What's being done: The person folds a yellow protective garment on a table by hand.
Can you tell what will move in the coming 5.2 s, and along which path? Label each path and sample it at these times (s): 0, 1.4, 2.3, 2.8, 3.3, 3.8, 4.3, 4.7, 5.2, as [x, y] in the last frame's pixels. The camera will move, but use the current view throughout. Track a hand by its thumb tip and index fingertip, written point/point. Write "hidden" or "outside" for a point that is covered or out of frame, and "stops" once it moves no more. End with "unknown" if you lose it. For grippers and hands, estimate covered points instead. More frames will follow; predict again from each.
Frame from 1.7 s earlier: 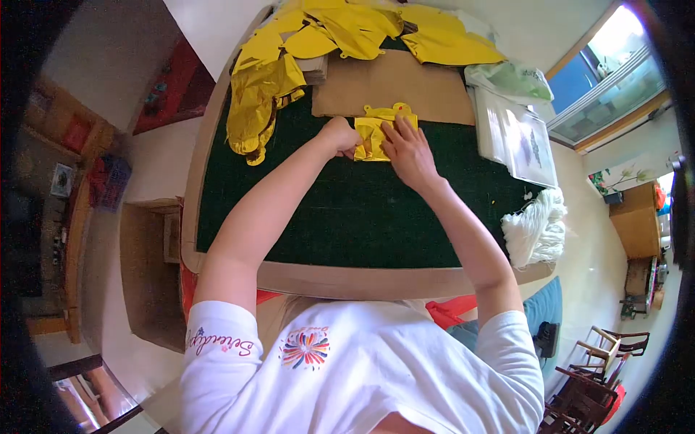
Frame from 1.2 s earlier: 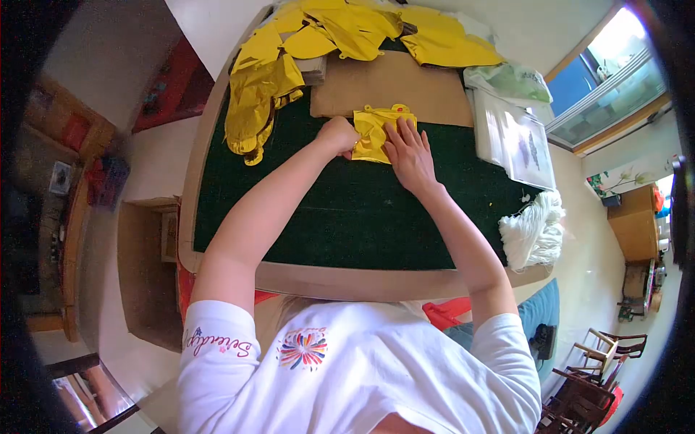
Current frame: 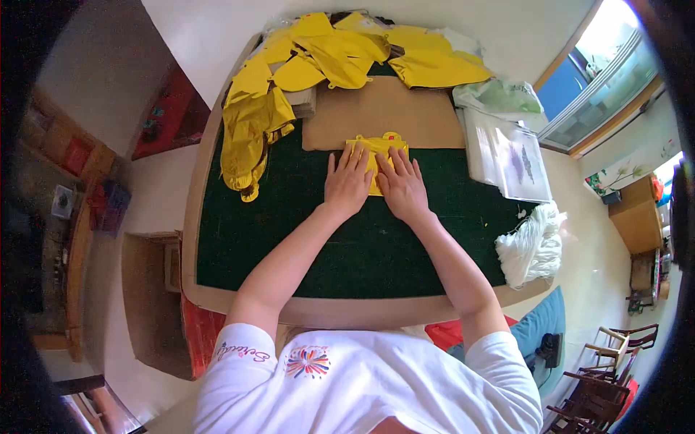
left hand: [371, 172]/[365, 147] [387, 177]/[385, 149] unknown
right hand: [381, 176]/[382, 155] [414, 177]/[414, 163] [431, 201]/[417, 185] [421, 183]/[420, 169] [404, 170]/[413, 156] [409, 156]/[417, 151] [403, 151]/[414, 150] [401, 148]/[408, 152] [400, 148]/[408, 152]

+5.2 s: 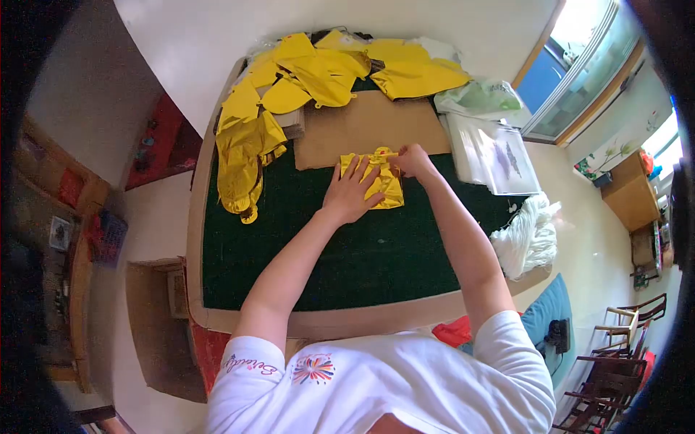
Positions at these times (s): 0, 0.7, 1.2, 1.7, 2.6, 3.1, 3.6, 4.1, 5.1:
folded yellow foil piece: [371, 180] [370, 187] [377, 195] [381, 194] [379, 193] [378, 192] [379, 193] [379, 195] [372, 194]
small whitish piece of tape: [513, 207] [513, 207] [513, 207] [492, 193] [407, 155] hidden hidden hidden hidden
left hand: [382, 194]/[375, 165] [384, 203]/[376, 174] [389, 210]/[382, 180] [387, 208]/[382, 179] unknown
right hand: [389, 159]/[397, 162] [384, 190]/[380, 171] [391, 184]/[387, 166] [493, 205]/[491, 203] [406, 156]/[409, 158] [396, 183]/[393, 187] [413, 180]/[408, 180] [431, 221]/[410, 208] [388, 192]/[384, 170]

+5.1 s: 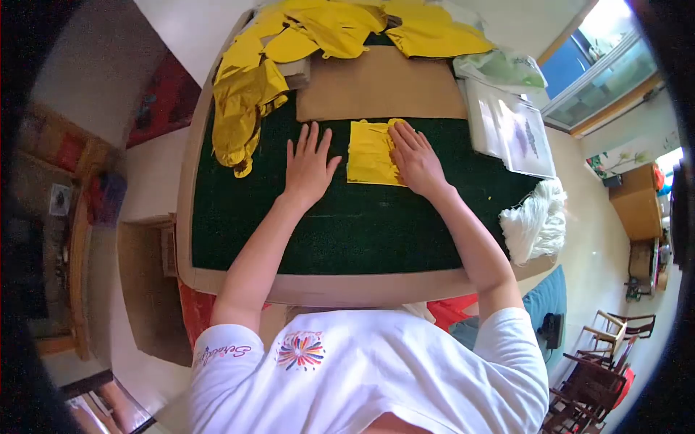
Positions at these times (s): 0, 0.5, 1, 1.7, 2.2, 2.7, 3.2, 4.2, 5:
folded yellow foil piece: [378, 153] [378, 151] [349, 172] [380, 158] [392, 139] [420, 128] [415, 131] [446, 117] [432, 124]
cardboard backing card with hang slot: [288, 65] [288, 65] [288, 65] [288, 65] [288, 65] [288, 65] [272, 51] [356, 189] [362, 197]
left hand: [338, 156]/[328, 129] [391, 184]/[390, 178] [308, 159]/[305, 157] [348, 131]/[345, 122] [368, 137]/[367, 137] [294, 84]/[289, 71] [287, 65]/[285, 66] [374, 199]/[369, 184] [354, 166]/[352, 160]
right hand: [395, 152]/[394, 128] [396, 151]/[394, 127] [381, 192]/[379, 188] [393, 149]/[392, 143] [407, 142]/[405, 142] [434, 133]/[429, 131] [428, 135]/[426, 132] [459, 126]/[455, 123] [445, 130]/[441, 126]

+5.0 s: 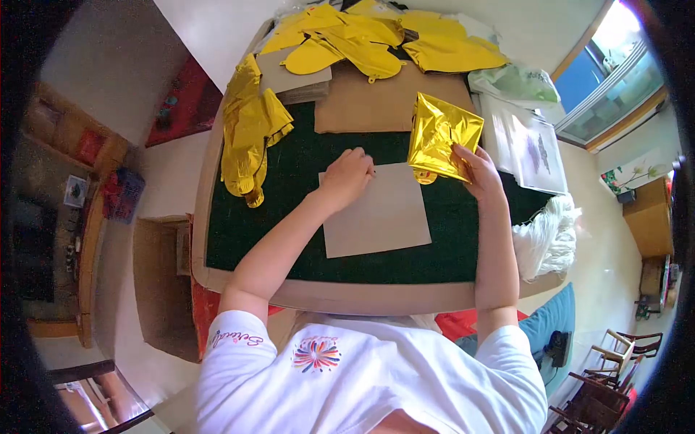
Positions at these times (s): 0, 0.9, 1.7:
folded yellow foil piece: [445, 139] [437, 143] [375, 208]
left hand: [368, 178]/[367, 172] [295, 146]/[295, 141] [346, 209]/[343, 184]
right hand: [457, 146]/[454, 142] [451, 150]/[446, 145] [427, 196]/[428, 184]

